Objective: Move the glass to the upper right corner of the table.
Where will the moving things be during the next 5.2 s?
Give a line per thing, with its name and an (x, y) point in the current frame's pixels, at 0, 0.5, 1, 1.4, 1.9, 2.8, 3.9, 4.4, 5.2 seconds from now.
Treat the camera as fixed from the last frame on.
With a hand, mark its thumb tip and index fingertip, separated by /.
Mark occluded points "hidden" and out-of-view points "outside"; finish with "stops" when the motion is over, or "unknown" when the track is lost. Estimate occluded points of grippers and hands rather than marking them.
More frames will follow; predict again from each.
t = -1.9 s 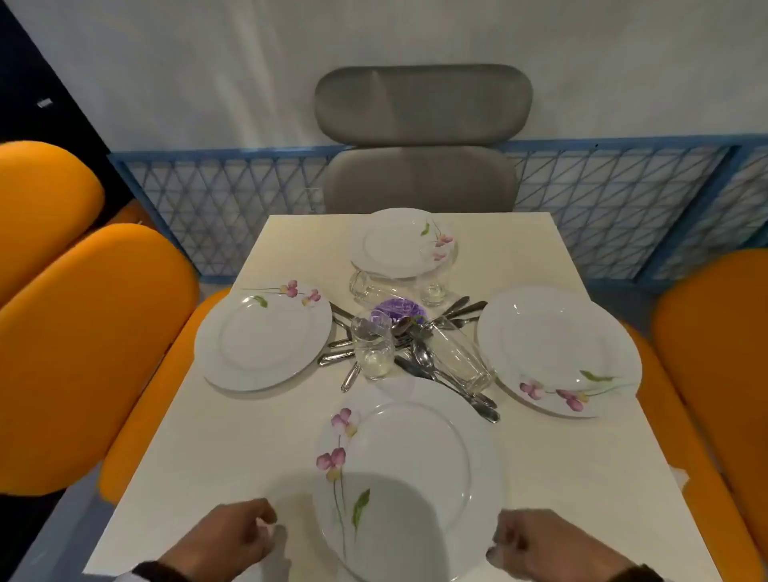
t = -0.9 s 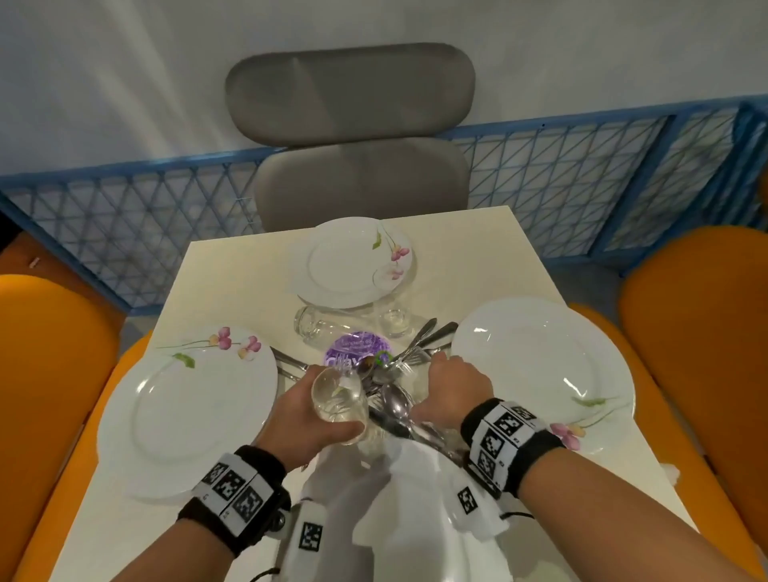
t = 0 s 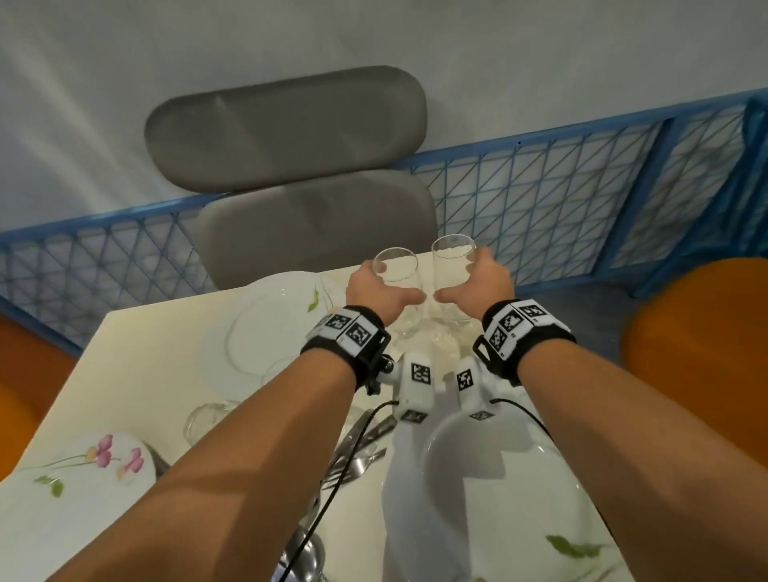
clear drinking glass: (398, 283) (403, 260) stops
clear drinking glass: (455, 274) (452, 252) (449, 249) stops
clear drinking glass: (211, 422) (211, 422) (211, 422) (211, 422) (211, 422) (257, 421) (392, 304) (412, 289) (410, 291)
clear drinking glass: (283, 374) (283, 374) (283, 374) (283, 374) (283, 374) (303, 390) (450, 295) (459, 286) (456, 285)
left hand: (429, 293)/(390, 269) (429, 267)/(396, 256) (422, 262)/(390, 248) (423, 264)/(385, 249) (437, 309)/(398, 260) (206, 460)/(247, 397) (412, 332)/(376, 298) (431, 313)/(393, 286) (430, 313)/(391, 286)
right hand: (434, 294)/(468, 260) (434, 273)/(467, 247) (432, 269)/(466, 243) (430, 271)/(467, 241) (441, 330)/(465, 303) (279, 443)/(322, 367) (432, 314)/(466, 279) (443, 310)/(474, 273) (443, 309)/(475, 269)

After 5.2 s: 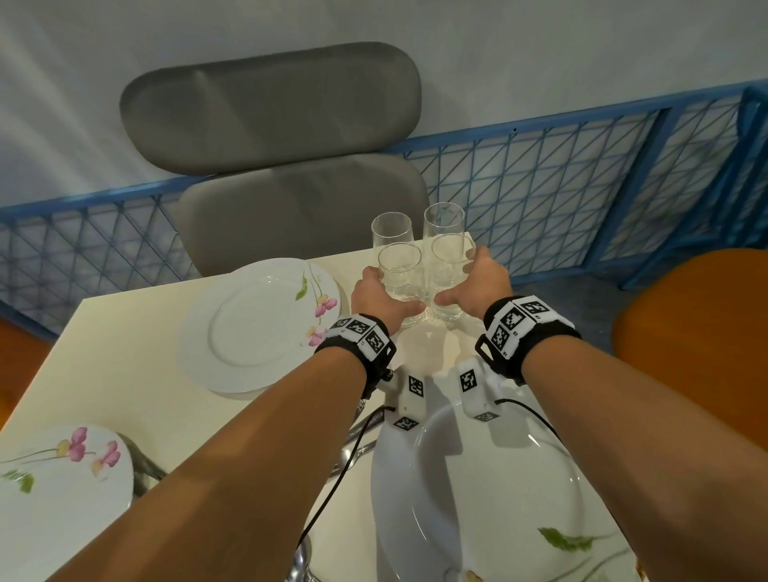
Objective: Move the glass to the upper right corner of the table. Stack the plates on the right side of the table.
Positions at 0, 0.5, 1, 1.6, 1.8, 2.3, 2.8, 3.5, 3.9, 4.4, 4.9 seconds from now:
white plate with pink flowers: (260, 324) (260, 324) (262, 323) (259, 357) (252, 361) (344, 391) (470, 453) (487, 467) (482, 466) (497, 438) (497, 438)
left hand: (423, 302)/(382, 274) (321, 329)/(295, 294) (212, 359)/(166, 353) (170, 368)/(177, 377) (155, 372)/(164, 374) (235, 376)/(236, 342) (384, 407)/(375, 377) (408, 411)/(400, 396) (409, 415)/(398, 395) (250, 444)/(256, 417) outside
right hand: (435, 297)/(469, 257) (416, 353)/(438, 336) (311, 326)/(316, 321) (313, 345)/(330, 338) (319, 337)/(318, 352) (444, 398)/(443, 394) (610, 525)/(601, 530) (665, 573)/(661, 565) (661, 564)/(661, 563) (404, 424)/(419, 403) (130, 492)/(150, 476)

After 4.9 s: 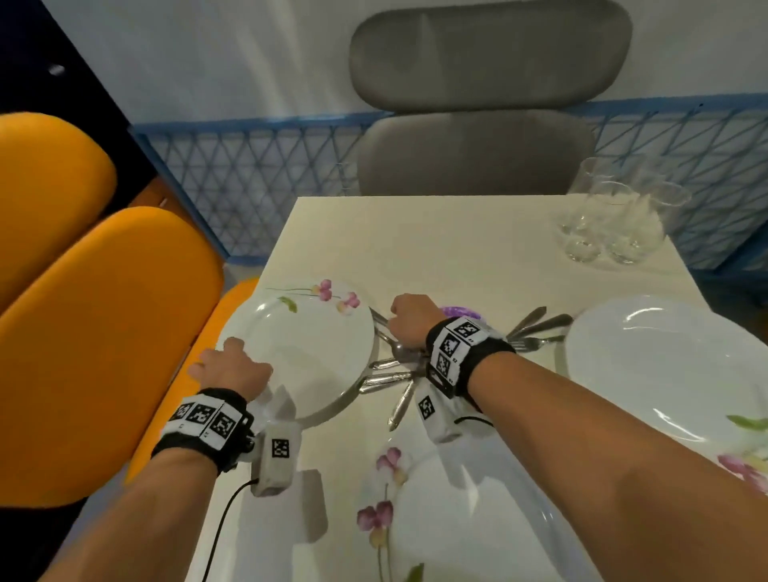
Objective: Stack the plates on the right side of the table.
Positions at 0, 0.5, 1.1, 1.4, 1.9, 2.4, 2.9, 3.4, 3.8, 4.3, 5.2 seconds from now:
white plate with pink flowers: (296, 350) (291, 350) (352, 306) (490, 310) (665, 362) (692, 387) (700, 387) (689, 389) (690, 390) stops
white plate with pink flowers: (468, 522) (468, 522) (468, 522) (468, 522) (468, 522) (468, 522) (468, 522) (468, 522) (468, 522) (468, 522) (505, 499)
left hand: (263, 370)/(237, 347) (261, 391)/(231, 386) (308, 328)/(297, 294) (420, 310)/(412, 260) (583, 310)/(570, 285) (632, 310)/(621, 286) (631, 310)/(634, 307) (622, 321)/(621, 308) (623, 328)/(618, 293) (482, 379)/(484, 381) (450, 408)/(456, 402)
right hand: (396, 317)/(396, 315) (345, 289)/(352, 286) (443, 268)/(431, 272) (606, 291)/(592, 300) outside outside outside outside outside (645, 553)/outside outside/(639, 563)

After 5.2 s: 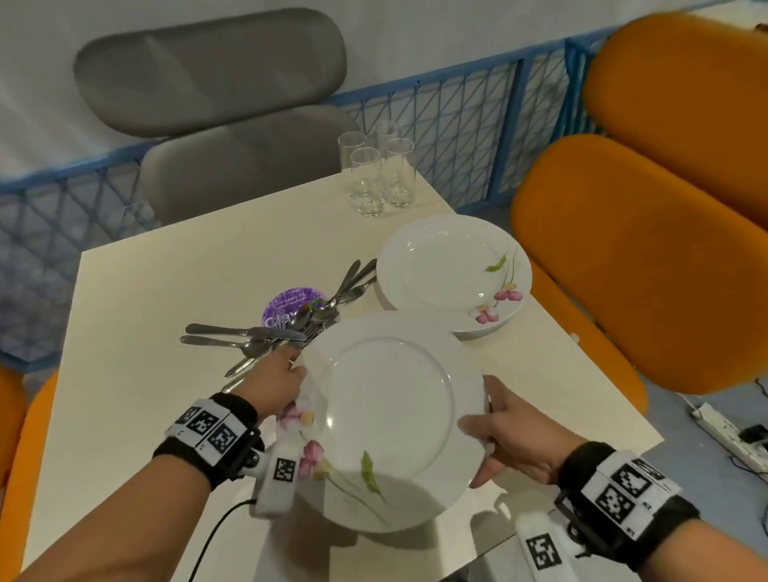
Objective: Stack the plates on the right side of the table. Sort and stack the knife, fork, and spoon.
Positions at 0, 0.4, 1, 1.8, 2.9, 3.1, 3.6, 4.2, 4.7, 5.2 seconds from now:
white plate with pink flowers: (384, 418) (429, 316) (449, 273) (455, 277) (462, 271) stops
silver table knife: (246, 331) (246, 331) (246, 331) (246, 331) (246, 331) (246, 331) (248, 329) (230, 327) (219, 306) (223, 320)
silver table knife: (389, 348) (389, 348) (389, 348) (389, 348) (389, 348) (389, 348) (345, 358) (337, 363) (341, 362) (336, 350)
silver fork: (378, 357) (378, 357) (378, 357) (378, 357) (378, 357) (378, 357) (364, 353) (347, 348) (354, 348) (353, 340)
left hand: (301, 367)/(307, 361) (349, 302)/(350, 298) (395, 290)/(385, 286) (422, 301)/(402, 309) (280, 297)/(294, 294) (230, 322)/(236, 311) (216, 336)/(231, 331) (203, 338)/(228, 331) (207, 337)/(223, 334) (239, 352)/(251, 347)
right hand: (460, 433)/(450, 391) (509, 317)/(496, 289) (502, 234)/(502, 222) (499, 230)/(503, 228) (377, 260)/(364, 259) (356, 312)/(359, 322) (361, 358)/(366, 354) (347, 356)/(352, 353) (356, 365)/(362, 354) (360, 352)/(358, 354)

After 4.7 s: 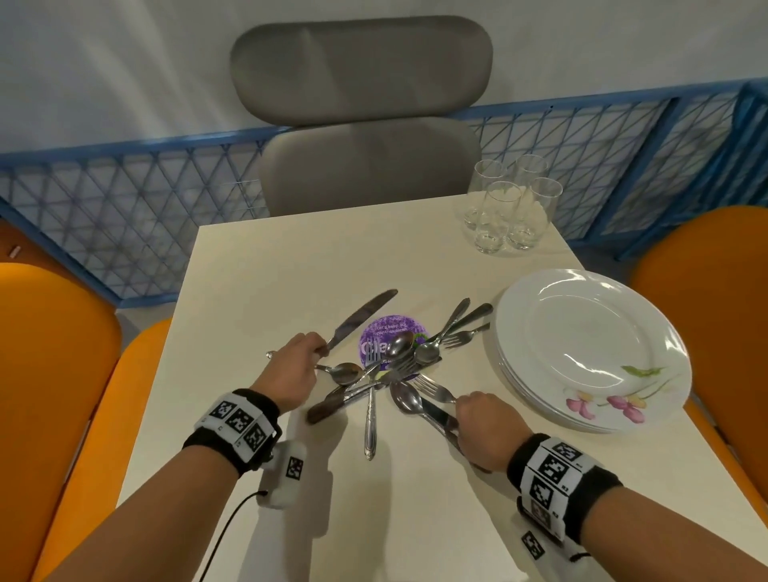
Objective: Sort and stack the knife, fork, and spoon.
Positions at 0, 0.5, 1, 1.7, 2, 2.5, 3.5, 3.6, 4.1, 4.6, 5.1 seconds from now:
silver table knife: (338, 335) (347, 360) (337, 379) (239, 392) (238, 395) (255, 399) (284, 397) (288, 394) (328, 387) (326, 381) (307, 369)
silver table knife: (442, 420) (443, 408) (350, 376) (261, 388) (260, 391) (275, 393) (301, 390) (305, 387) (343, 382) (343, 376) (323, 368)
silver table knife: (354, 394) (354, 394) (354, 394) (354, 394) (375, 390) (383, 401) (438, 476) (437, 471) (345, 403) (345, 401) (326, 396)
silver fork: (449, 398) (452, 393) (456, 399) (462, 408) stops
left hand: (310, 354)/(325, 353) (343, 383)/(356, 382) (349, 402)/(366, 395) (261, 398)/(281, 391) (262, 400)/(280, 394) (277, 402)/(292, 400) (301, 402)/(315, 400) (304, 400)/(319, 397) (347, 404)/(366, 384) (341, 395)/(359, 398) (325, 387)/(343, 376)
right hand: (455, 426)/(461, 413) (467, 417)/(461, 415) (348, 393)/(356, 390) (332, 413)/(322, 408) (335, 438)/(325, 425) (361, 450)/(368, 425) (462, 510)/(462, 500) (468, 515)/(464, 508) (340, 425)/(343, 419) (351, 412)/(354, 408) (449, 320)/(448, 321)

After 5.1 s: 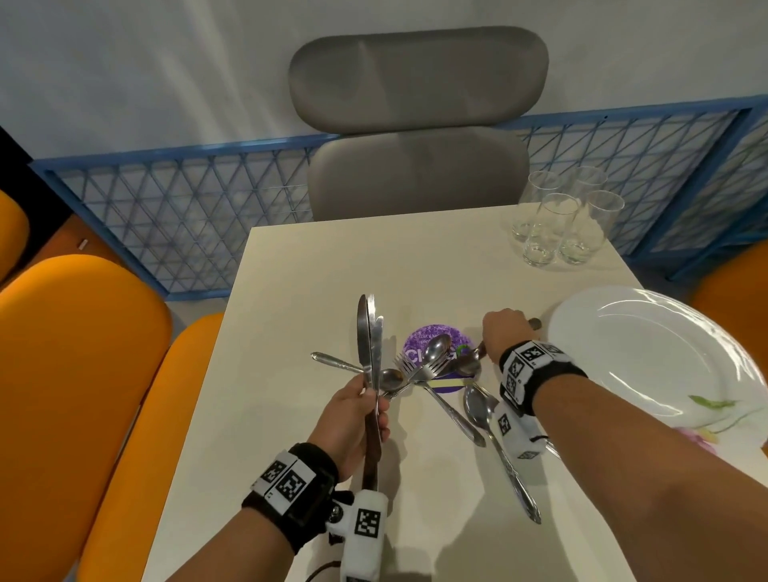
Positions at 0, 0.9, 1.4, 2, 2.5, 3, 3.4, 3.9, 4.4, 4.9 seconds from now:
silver table knife: (366, 374) (351, 370) (346, 367) (346, 371) (350, 372) (370, 370) (369, 368) (370, 365) (380, 359) (410, 357)
silver table knife: (372, 374) (355, 371) (350, 368) (350, 371) (353, 372) (374, 370) (373, 368) (372, 364) (383, 358) (413, 356)
silver table knife: (374, 402) (362, 393) (356, 393) (357, 394) (361, 394) (385, 401) (382, 391) (376, 370) (386, 363) (415, 360)
silver table knife: (480, 352) (469, 354) (454, 350) (447, 398) (423, 336) (370, 373) (370, 377) (368, 363) (387, 360) (432, 363)
silver spoon: (475, 355) (464, 357) (480, 368) (428, 383) (436, 389) (436, 389) (436, 389) (436, 389) (436, 389) hidden
left hand: (372, 393)/(391, 383) (361, 387)/(374, 370) (356, 389)/(370, 380) (356, 391)/(367, 387) (361, 393)/(374, 392) (373, 385)/(397, 384) (373, 378)/(393, 373) (377, 373)/(391, 370) (395, 375)/(406, 368) (433, 366)/(436, 373)
right hand: (497, 334)/(495, 334) (491, 346)/(478, 337) (482, 350)/(464, 345) (468, 370)/(458, 380) (448, 337)/(434, 341) (377, 381)/(385, 381) (385, 374)/(392, 386) (382, 445)/(376, 445) (398, 438)/(377, 424) (419, 398)/(419, 373)

